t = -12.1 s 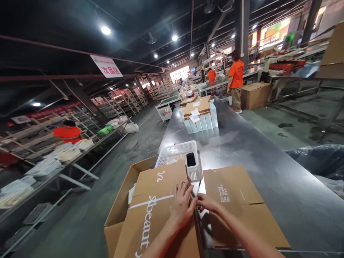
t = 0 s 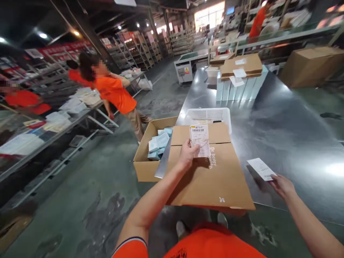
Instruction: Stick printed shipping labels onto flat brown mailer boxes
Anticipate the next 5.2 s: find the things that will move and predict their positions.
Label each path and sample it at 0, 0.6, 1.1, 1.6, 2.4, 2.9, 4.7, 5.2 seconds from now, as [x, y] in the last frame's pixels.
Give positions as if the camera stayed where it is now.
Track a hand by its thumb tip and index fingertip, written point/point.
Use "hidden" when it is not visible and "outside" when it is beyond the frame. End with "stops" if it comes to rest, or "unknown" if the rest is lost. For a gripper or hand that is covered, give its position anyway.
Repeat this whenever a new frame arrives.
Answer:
printed shipping labels: [200, 140] [220, 134] [212, 139] [218, 141] [227, 142] [259, 154] [258, 155] [256, 151]
single printed shipping label: hidden hidden [225, 138] [241, 138] [249, 134] hidden hidden hidden
small white label: hidden hidden hidden hidden [236, 152] hidden [275, 180] [260, 174]
left hand: [201, 145]/[197, 139] [218, 140]/[216, 140] [213, 135]/[215, 139] [214, 137]/[216, 139] [230, 144]/[227, 139] [267, 150]/[256, 144] [254, 151]/[253, 153] [257, 147]/[249, 145]

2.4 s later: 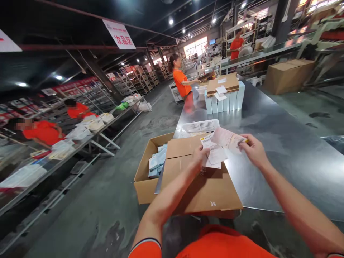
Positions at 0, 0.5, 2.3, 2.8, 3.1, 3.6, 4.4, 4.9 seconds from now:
printed shipping labels: [211, 149] [240, 156] [241, 158] [237, 154] stops
small white label: [217, 156] hidden [258, 179] [254, 179] stops
left hand: [213, 150]/[211, 146] [244, 152]/[237, 148] [238, 155]/[237, 156] [236, 150]/[232, 150] stops
right hand: [240, 143]/[238, 140] [248, 140]/[240, 129] [250, 160]/[251, 164] [262, 180]/[264, 184] [258, 179]/[259, 180] [260, 179]/[259, 181] [263, 189]/[257, 187] [263, 188]/[258, 185]

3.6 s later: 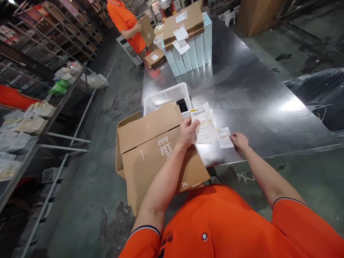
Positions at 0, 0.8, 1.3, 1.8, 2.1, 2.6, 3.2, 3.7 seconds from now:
left hand: [201, 119]/[199, 118] [200, 119]/[199, 119] [200, 119]/[199, 119] [203, 119]/[201, 121] [203, 121]/[203, 122] [203, 118]/[201, 124] [203, 118]/[199, 127] [204, 121]/[202, 125]
right hand: [231, 136]/[231, 138] [233, 145]/[229, 144] [233, 143]/[229, 141] [234, 142]/[229, 141] [229, 133]/[226, 131] [214, 131]/[216, 134] [217, 132]/[216, 135] [223, 126]/[221, 131]

